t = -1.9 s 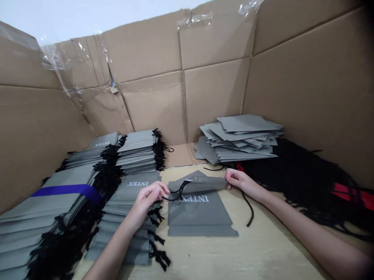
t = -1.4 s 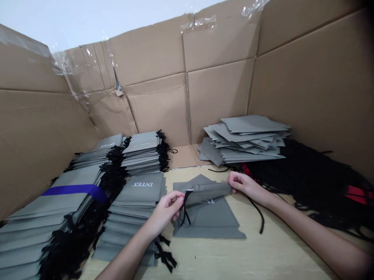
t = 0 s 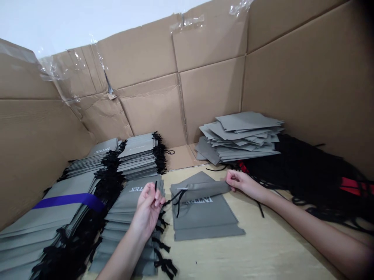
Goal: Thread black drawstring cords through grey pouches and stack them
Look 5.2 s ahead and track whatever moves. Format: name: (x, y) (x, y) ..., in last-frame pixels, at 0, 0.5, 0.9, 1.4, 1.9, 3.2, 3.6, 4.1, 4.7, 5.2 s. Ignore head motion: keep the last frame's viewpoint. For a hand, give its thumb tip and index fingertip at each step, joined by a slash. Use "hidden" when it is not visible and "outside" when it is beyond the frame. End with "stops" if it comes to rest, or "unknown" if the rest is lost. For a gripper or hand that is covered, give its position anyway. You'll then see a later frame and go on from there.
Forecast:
grey INTEX pouch: (202, 191) (201, 191) (201, 191) (200, 196) (203, 193) (198, 199) (199, 203) (203, 208) (205, 210) (205, 212)
black drawstring cord: (177, 198) (176, 196) (175, 199) (176, 205) (178, 202) (240, 202) (243, 198) (251, 197) (248, 194) (247, 195)
thin metal threading rod: (203, 185) (200, 185) (199, 187) (200, 191) (203, 190) (225, 188) (229, 181) stops
left hand: (157, 186)/(156, 187) (173, 193)/(173, 194) (172, 192)/(172, 194) (173, 196)/(173, 189) (168, 195)/(170, 200) (183, 211)/(181, 212) (186, 213)/(188, 211) (185, 209)/(178, 227) (186, 221)/(178, 234) (186, 223)/(175, 232)
right hand: (223, 180)/(231, 184) (221, 182)/(228, 186) (222, 183)/(227, 186) (225, 187)/(229, 189) (227, 185)/(231, 187) (229, 185)/(233, 194) (237, 175)/(246, 184) (238, 174)/(247, 183) (236, 171)/(245, 182) (235, 172)/(243, 183)

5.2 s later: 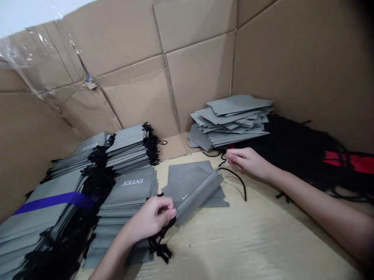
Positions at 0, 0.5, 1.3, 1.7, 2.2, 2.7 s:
grey INTEX pouch: (197, 197) (199, 199) (184, 203) (168, 199) (168, 201) (153, 201)
black drawstring cord: (238, 176) (238, 181) (230, 180) (204, 170) (204, 175) (187, 193)
thin metal threading rod: (221, 165) (220, 166) (222, 164) (224, 158) (225, 159) (209, 165)
left hand: (178, 210)/(168, 220) (181, 207)/(174, 220) (164, 206)/(152, 217) (139, 199)/(128, 209) (132, 201)/(120, 210) (129, 197)/(119, 207)
right hand: (226, 155)/(234, 165) (222, 158)/(233, 167) (228, 154)/(236, 162) (239, 147)/(247, 155) (242, 146)/(249, 154) (228, 155)/(235, 161)

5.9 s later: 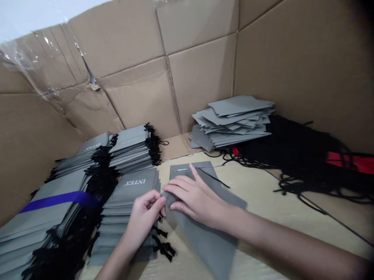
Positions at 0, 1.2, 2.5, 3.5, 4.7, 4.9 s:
grey INTEX pouch: (207, 233) (221, 247) (230, 231) (225, 232) (224, 241) (223, 242)
black drawstring cord: (215, 179) (249, 195) (266, 197) (253, 192) (254, 197) (254, 198)
left hand: (167, 197)/(163, 210) (177, 210)/(181, 203) (185, 195)/(191, 192) (182, 192)/(187, 192) (177, 192)/(180, 197) (177, 191)/(179, 195)
right hand: (172, 206)/(164, 191) (181, 207)/(179, 196) (194, 181)/(191, 188) (189, 184)/(191, 191) (184, 189)/(184, 193) (185, 188)/(184, 192)

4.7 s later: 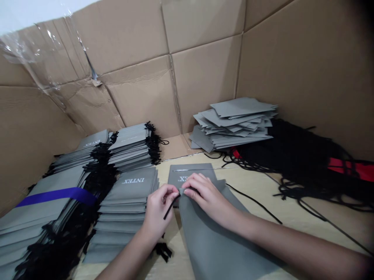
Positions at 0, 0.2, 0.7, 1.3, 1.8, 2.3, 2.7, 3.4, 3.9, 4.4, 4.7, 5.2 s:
grey INTEX pouch: (221, 243) (220, 243) (222, 242) (220, 239) (220, 233) (221, 235) (221, 232) (223, 233) (219, 236) (206, 232) (187, 206) (188, 208)
black drawstring cord: (254, 200) (254, 200) (255, 197) (252, 194) (255, 193) (258, 192) (254, 187) (257, 187) (250, 187) (171, 183) (202, 164) (207, 178)
thin metal threading rod: (192, 170) (192, 170) (192, 170) (192, 170) (192, 170) (192, 170) (192, 170) (192, 170) (192, 170) (192, 170) (206, 165) (253, 136)
left hand: (176, 191)/(178, 196) (176, 191)/(178, 195) (179, 189)/(178, 190) (177, 191)/(180, 193) (180, 190)/(176, 190) (182, 193)/(178, 204) (183, 194)/(179, 208) (170, 185)/(174, 191) (181, 193)/(183, 199) (177, 194)/(161, 195) (158, 181)/(143, 186) (161, 183)/(158, 177)
right hand: (183, 189)/(182, 192) (183, 188)/(182, 191) (185, 186)/(184, 189) (183, 185)/(183, 189) (182, 186)/(182, 189) (183, 186)/(183, 189) (184, 186)/(183, 189) (184, 185)/(184, 188) (180, 190)/(177, 192) (205, 167)/(204, 166) (208, 166)/(207, 170) (261, 131)/(247, 136)

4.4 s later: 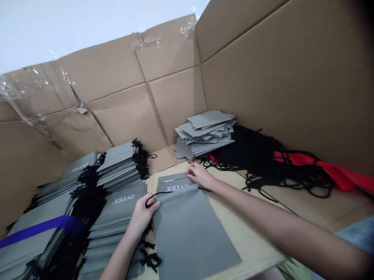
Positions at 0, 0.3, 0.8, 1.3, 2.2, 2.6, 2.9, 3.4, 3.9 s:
grey INTEX pouch: (190, 233) (172, 212) (174, 215) (173, 214) (174, 215) (175, 214) (175, 213) (176, 223) (173, 226)
black drawstring cord: (157, 194) (181, 171) (187, 183) (184, 177) (185, 177) (185, 176) (186, 176) (192, 185) (188, 190)
thin metal threading rod: (177, 179) (189, 172) (210, 144) (206, 150) (207, 150) (207, 150) (208, 149) (209, 151) (209, 154)
left hand: (162, 202)/(148, 206) (144, 193)/(131, 201) (147, 195)/(145, 190) (146, 194)/(136, 203) (147, 194)/(136, 203) (147, 194)/(137, 203) (148, 195)/(140, 202) (149, 197)/(138, 203) (152, 199)/(144, 201)
right hand: (188, 174)/(187, 173) (190, 173)/(190, 177) (216, 140)/(208, 144) (212, 145)/(203, 149) (212, 145)/(203, 150) (212, 147)/(203, 151) (211, 146)/(203, 150) (211, 149)/(203, 153) (210, 152)/(201, 157)

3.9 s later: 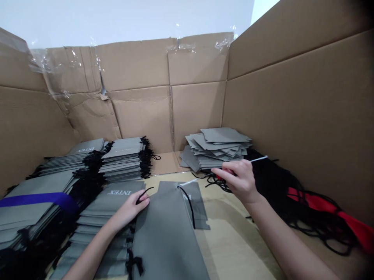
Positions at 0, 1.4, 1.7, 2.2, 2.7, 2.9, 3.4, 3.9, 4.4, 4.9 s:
grey INTEX pouch: (167, 236) (178, 240) (178, 246) (186, 223) (185, 223) (187, 224) (182, 224) (186, 213) (189, 217) (191, 221)
black drawstring cord: (189, 202) (190, 196) (192, 200) (156, 185) (155, 191) (158, 190) (155, 189) (150, 184) (152, 189) (153, 192)
thin metal threading rod: (223, 171) (207, 180) (185, 194) (197, 181) (196, 181) (196, 181) (186, 179) (177, 178) (177, 181) (177, 184)
left hand: (151, 200)/(143, 201) (175, 196)/(172, 203) (177, 200)/(173, 206) (160, 189)/(159, 197) (159, 193)/(157, 199) (160, 192)/(157, 199) (158, 191)/(157, 197) (140, 179)/(142, 183) (148, 183)/(151, 189) (147, 186)/(150, 188)
right hand: (223, 169)/(212, 171) (205, 175)/(201, 180) (187, 193)/(184, 200) (200, 177)/(195, 178) (200, 177)/(198, 165) (199, 178)/(196, 169) (189, 183)/(187, 186) (195, 179)/(197, 186) (194, 181)/(195, 188) (193, 183)/(196, 189)

